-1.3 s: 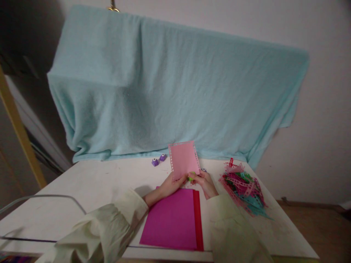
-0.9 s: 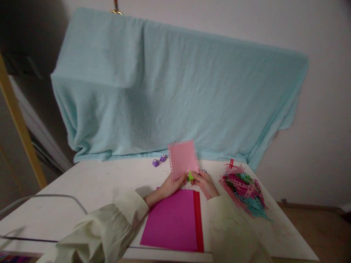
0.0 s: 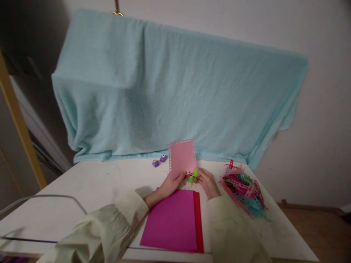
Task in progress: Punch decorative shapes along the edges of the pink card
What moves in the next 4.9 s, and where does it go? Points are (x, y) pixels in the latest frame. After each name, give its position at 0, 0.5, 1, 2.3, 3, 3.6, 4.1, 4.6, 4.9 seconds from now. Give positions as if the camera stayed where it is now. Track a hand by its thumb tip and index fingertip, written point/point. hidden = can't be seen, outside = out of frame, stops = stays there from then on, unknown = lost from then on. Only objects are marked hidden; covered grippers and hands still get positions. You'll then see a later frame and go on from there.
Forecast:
left hand: (186, 172)/(188, 167) (186, 172)/(188, 166) (186, 173)/(189, 170) (187, 175)/(190, 173) (188, 174)/(190, 179) stops
right hand: (198, 169)/(195, 172) (197, 170)/(194, 172) (197, 170)/(194, 173) (195, 172)/(192, 175) (193, 174)/(191, 176) stops

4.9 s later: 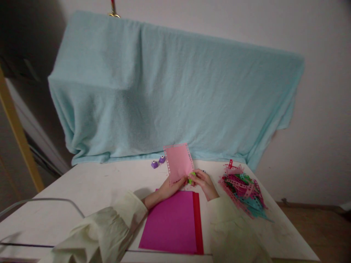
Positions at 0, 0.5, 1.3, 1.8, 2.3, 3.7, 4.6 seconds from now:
light pink card with punched edges: (179, 162) (179, 161) (178, 160) (182, 160) (186, 162) (178, 157) (181, 161)
left hand: (187, 176)/(188, 182) (186, 176)/(188, 179) (186, 175)/(189, 178) (183, 174)/(186, 174) (183, 174)/(186, 173) (182, 170)/(184, 178) (183, 171)/(183, 174)
right hand: (191, 175)/(190, 177) (192, 174)/(192, 176) (195, 171)/(192, 175) (188, 177)/(188, 178) (186, 182)/(185, 177) (189, 177)/(188, 174) (187, 180)/(187, 174)

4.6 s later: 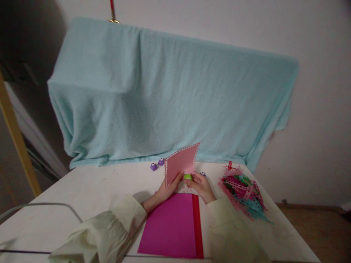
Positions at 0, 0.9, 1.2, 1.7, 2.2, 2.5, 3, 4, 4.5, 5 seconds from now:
light pink card with punched edges: (180, 163) (181, 161) (180, 161) (180, 162) (175, 164) (175, 164) (176, 165) (174, 163) (174, 163) (172, 161)
small green craft punch: (188, 177) (190, 178) (189, 179) (190, 179) (190, 178) (191, 179) (192, 178) (198, 174) stops
left hand: (182, 173)/(183, 176) (183, 174)/(184, 184) (184, 175)/(183, 188) (185, 175)/(184, 186) (186, 176)/(185, 188) (186, 177)/(186, 189) (185, 176)/(185, 188) (184, 175)/(185, 184) (183, 175)/(185, 181) (182, 174)/(185, 177)
right hand: (186, 182)/(186, 176) (192, 175)/(190, 177) (192, 175)/(189, 178) (191, 175)/(189, 179) (192, 175)/(190, 178) (192, 174)/(190, 178) (192, 176)/(190, 179) (199, 168)/(196, 174) (203, 166)/(197, 172) (200, 168)/(195, 170)

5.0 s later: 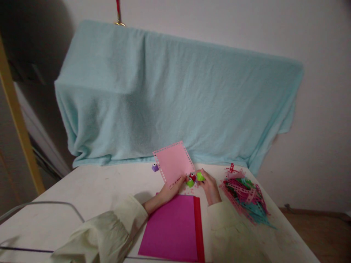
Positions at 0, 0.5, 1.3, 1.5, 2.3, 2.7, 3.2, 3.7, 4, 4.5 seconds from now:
light pink card with punched edges: (174, 162) (177, 164) (177, 162) (177, 162) (178, 164) (178, 166) (179, 163) (181, 165) stops
small green craft punch: (201, 177) (194, 179) stops
right hand: (202, 170)/(197, 172) (196, 174)/(193, 178) (190, 181)/(188, 176) (189, 183)/(188, 178) (189, 181)/(188, 182) (188, 183)/(187, 182) (189, 183)/(188, 178) (192, 179)/(190, 177) (193, 178)/(192, 179) (193, 178)/(192, 179)

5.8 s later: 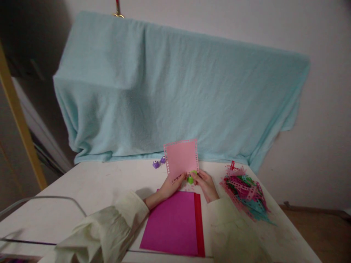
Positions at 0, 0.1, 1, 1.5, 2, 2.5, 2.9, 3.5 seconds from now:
light pink card with punched edges: (182, 158) (180, 157) (176, 154) stops
small green craft punch: (195, 173) (195, 173) (196, 173) (201, 173) (201, 172) (208, 173) (209, 173) (193, 176)
left hand: (185, 174)/(187, 176) (184, 172)/(186, 177) (180, 169)/(182, 177) stops
right hand: (193, 174)/(191, 174) (194, 173)/(191, 173) (198, 171)/(196, 170) (203, 166)/(198, 174) (202, 167)/(200, 172) (211, 164)/(208, 178) (210, 164)/(207, 175) (192, 174)/(192, 182)

